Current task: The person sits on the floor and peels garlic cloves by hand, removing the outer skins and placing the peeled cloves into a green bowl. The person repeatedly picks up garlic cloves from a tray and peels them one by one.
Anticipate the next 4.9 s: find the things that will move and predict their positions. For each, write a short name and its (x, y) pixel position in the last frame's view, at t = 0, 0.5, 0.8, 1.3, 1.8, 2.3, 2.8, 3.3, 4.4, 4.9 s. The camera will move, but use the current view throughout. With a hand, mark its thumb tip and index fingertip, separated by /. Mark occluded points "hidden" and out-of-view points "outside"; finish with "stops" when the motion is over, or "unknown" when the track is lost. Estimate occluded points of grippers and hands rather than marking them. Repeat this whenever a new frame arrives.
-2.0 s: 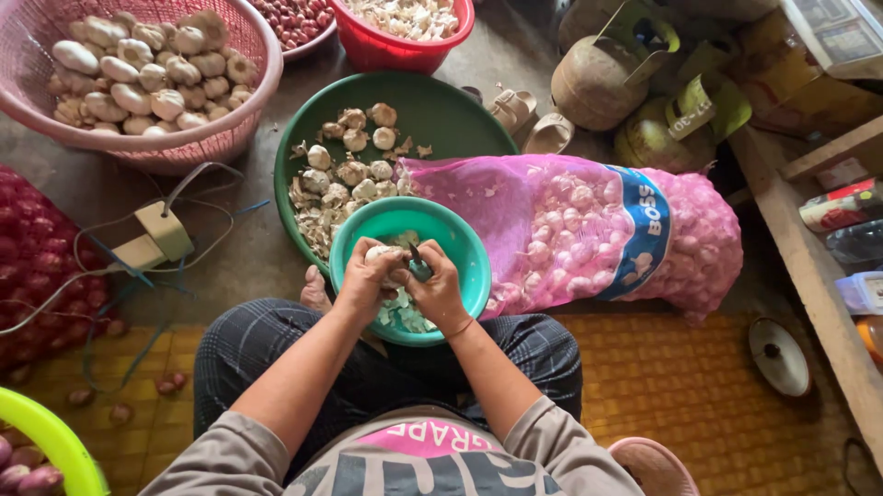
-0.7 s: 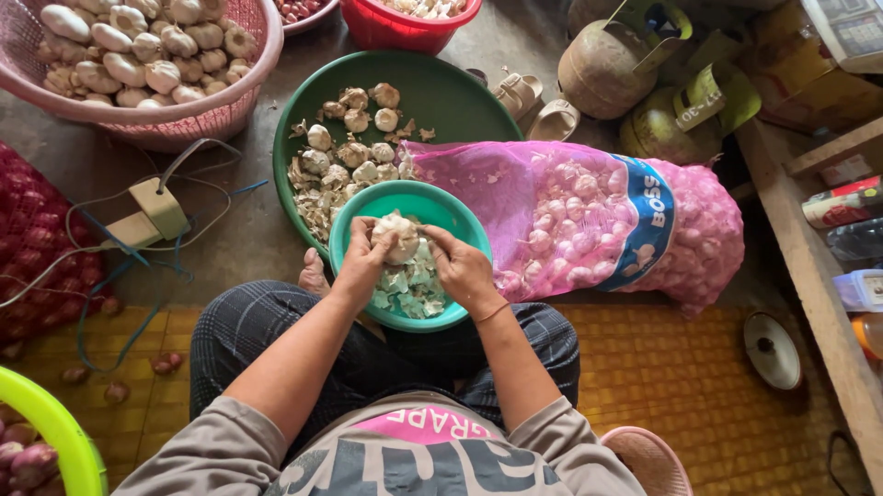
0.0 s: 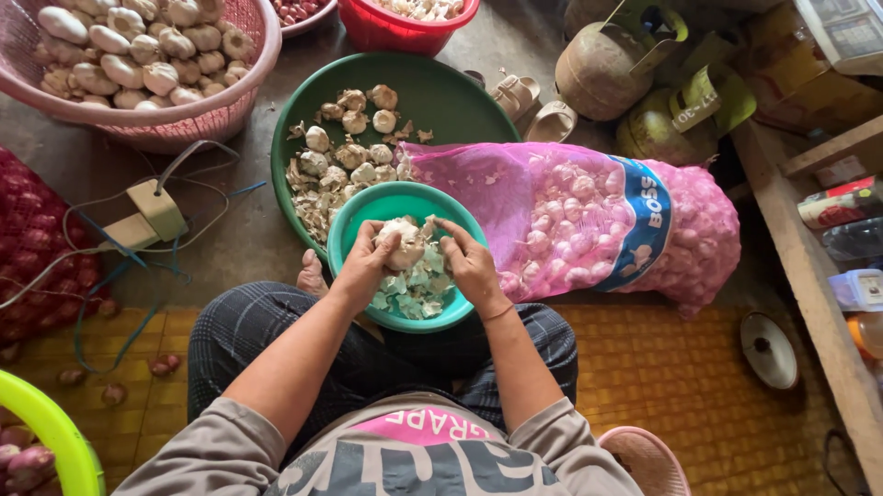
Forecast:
left hand: (393, 234)/(393, 228) (408, 249)/(399, 231) (407, 248)/(401, 232) (413, 274)/(414, 233) (415, 269)/(410, 228) (412, 265)/(411, 232) (416, 267)/(395, 223) (418, 277)/(409, 233) (413, 258)/(407, 229) (401, 240)/(408, 226)
right hand: (440, 241)/(432, 220) (428, 250)/(419, 234) (445, 235)/(440, 217) (431, 238)/(432, 236) (438, 247)/(432, 224) (434, 249)/(425, 231) (434, 245)/(425, 229) (422, 243)/(424, 244) (427, 231)/(433, 233) (425, 253)/(421, 228)

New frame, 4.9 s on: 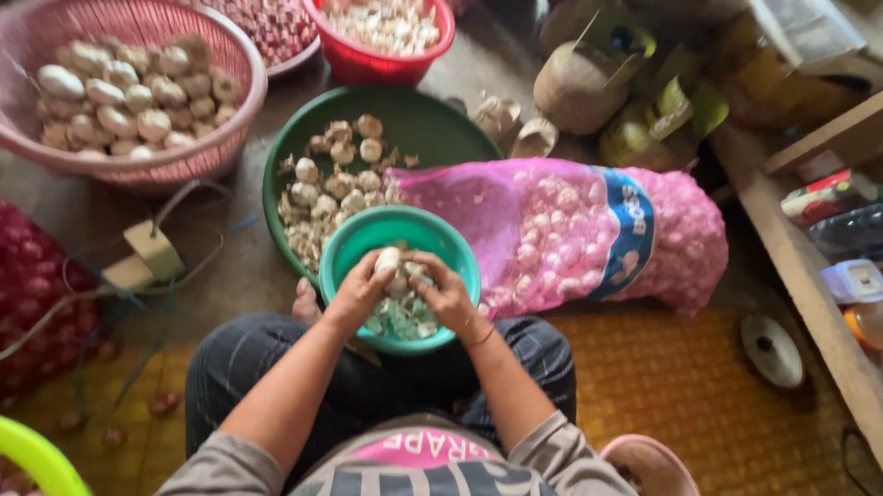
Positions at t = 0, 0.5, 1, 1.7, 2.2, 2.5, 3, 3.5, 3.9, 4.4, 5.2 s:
large white garlic bulb: (395, 269) (391, 275) (385, 274) (387, 279) (393, 277) (395, 285) (396, 282) (390, 277) (391, 287) (401, 281) (404, 276)
small paring knife: hidden hidden hidden hidden hidden (424, 279) (430, 259) (431, 266) (423, 270) (426, 278) (432, 255)
left hand: (393, 266)/(399, 251) (368, 248)/(399, 261) (358, 247)/(397, 272) (365, 252)/(387, 258) (373, 254)/(390, 257) (395, 272)/(399, 269) (401, 275)/(391, 266) (393, 269)/(389, 258) (387, 268)/(389, 267) (418, 304)/(396, 260) (419, 301)/(402, 259)
right hand: (416, 277)/(411, 253) (415, 282)/(405, 261) (411, 284)/(403, 259) (407, 281)/(398, 264) (415, 274)/(413, 256) (402, 285)/(409, 273) (409, 266)/(407, 265) (412, 270)/(416, 258) (403, 272)/(406, 271) (407, 284)/(412, 266) (420, 262)/(413, 261)

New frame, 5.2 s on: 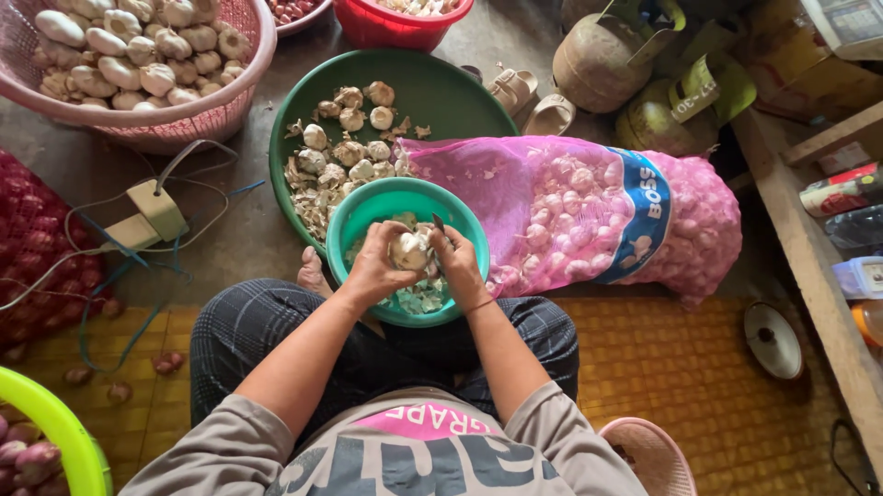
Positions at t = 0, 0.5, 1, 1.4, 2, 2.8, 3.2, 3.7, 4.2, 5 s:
large white garlic bulb: (410, 249) (406, 241) (400, 257) (396, 250) (392, 248) (157, 3) (131, 14) stops
white garlic bulb: (310, 160) (310, 160) (310, 160) (310, 160) (310, 160) (310, 160) (335, 177) (366, 199) (396, 220) (400, 246)
small paring knife: (440, 229) (441, 230) (432, 250) (426, 254) (417, 252) (438, 241) (433, 261) (433, 265) (429, 234) (432, 253)
left hand: (425, 275)/(409, 232) (413, 256)/(405, 222) (390, 231)/(408, 243) (381, 224)/(411, 246) (374, 220)/(403, 244) (323, 101)/(271, 51) (317, 167)/(322, 160) (316, 150)/(307, 139) (399, 218)/(402, 212) (391, 234)/(402, 232)
right hand: (427, 235)/(421, 234) (427, 235)/(429, 224) (410, 246)/(421, 246) (404, 255)/(415, 245) (419, 258)/(410, 239) (427, 242)/(426, 230) (419, 264)/(416, 255) (416, 269)/(411, 258) (405, 236)/(412, 223) (411, 256)/(414, 241)

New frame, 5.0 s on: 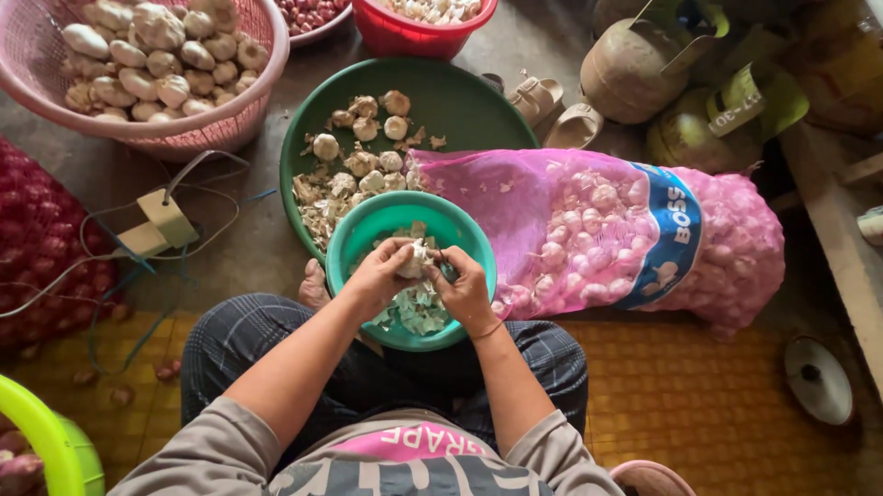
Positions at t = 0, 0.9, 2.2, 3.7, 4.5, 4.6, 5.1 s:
left hand: (404, 245)/(416, 243) (409, 255)/(423, 273) (421, 272)/(417, 261) (408, 258)/(400, 240) stops
right hand: (422, 269)/(426, 254) (426, 262)/(428, 260) (433, 260)/(427, 266) (443, 262)/(431, 251) (449, 260)/(437, 246) (442, 262)/(432, 246) (439, 258)/(428, 250)

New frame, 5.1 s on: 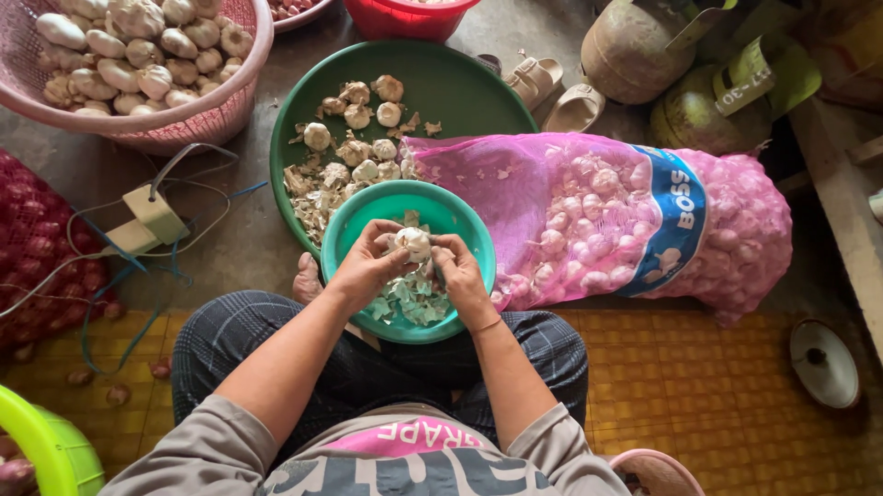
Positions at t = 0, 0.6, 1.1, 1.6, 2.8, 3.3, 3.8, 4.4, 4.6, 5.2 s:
white garlic bulb: (335, 175) (335, 175) (335, 175) (335, 175) (335, 175) (335, 175) (335, 175) (350, 181) (355, 183) (368, 189)
small paring knife: (439, 260) (452, 241) (450, 254) hidden hidden hidden hidden hidden hidden (443, 249)
left hand: (405, 251)/(401, 229) (409, 256)/(407, 232) (397, 239)/(407, 236) (395, 241)/(410, 245) (385, 232)/(405, 250) (383, 229)/(408, 252) (383, 219)/(401, 246) (343, 169)/(348, 145) (359, 181)/(365, 165) (383, 196)/(379, 174)
right hand: (436, 248)/(425, 240) (439, 250)/(435, 243) (428, 255)/(431, 242) (436, 250)/(433, 232) (423, 266)/(414, 246) (423, 262)/(414, 243) (436, 252)/(426, 236) (437, 261)/(434, 240) (432, 272)/(432, 249) (419, 255)/(423, 233)

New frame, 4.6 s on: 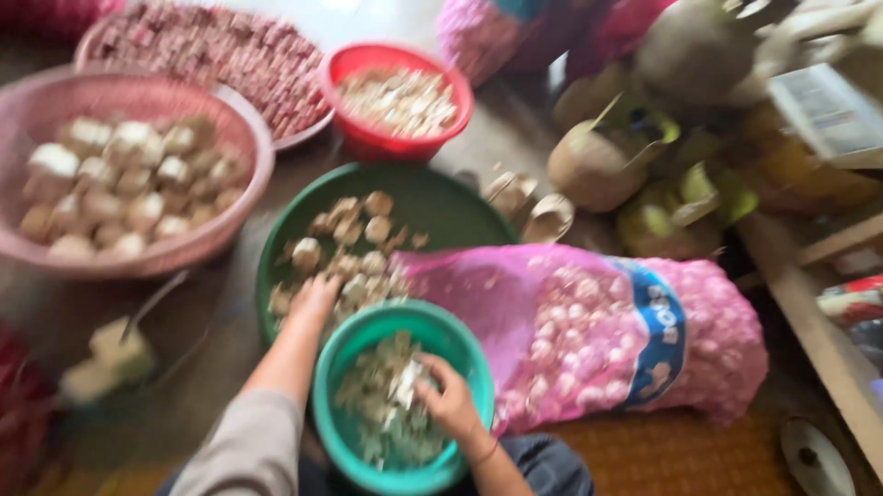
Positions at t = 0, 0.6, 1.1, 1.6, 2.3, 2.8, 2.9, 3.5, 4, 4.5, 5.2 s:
white garlic bulb: (339, 293) (354, 299) (402, 359) (388, 362) (407, 370) (390, 367) (385, 366) stops
small paring knife: hidden (430, 362) (433, 358) (431, 364) (429, 372) (432, 363) (430, 361) (423, 367) (417, 373) (420, 368) (414, 381)
left hand: (341, 287)/(348, 271) (368, 306)/(363, 284) (402, 366)/(400, 342) (394, 371)/(389, 351) (402, 381)/(402, 359) (377, 357)/(389, 353) (374, 357)/(385, 353) (383, 361)/(382, 347) (389, 369)/(387, 352) (385, 365)/(390, 360) (382, 359)/(392, 365)
right hand: (417, 383)/(416, 357) (406, 369)/(409, 344) (414, 357)/(413, 355) (407, 369)/(398, 351) (433, 345)/(420, 349) (417, 358)/(421, 356) (416, 361)/(420, 345) (417, 378)/(408, 347) (408, 380)/(403, 357) (414, 371)/(406, 349) (410, 387)/(401, 361)

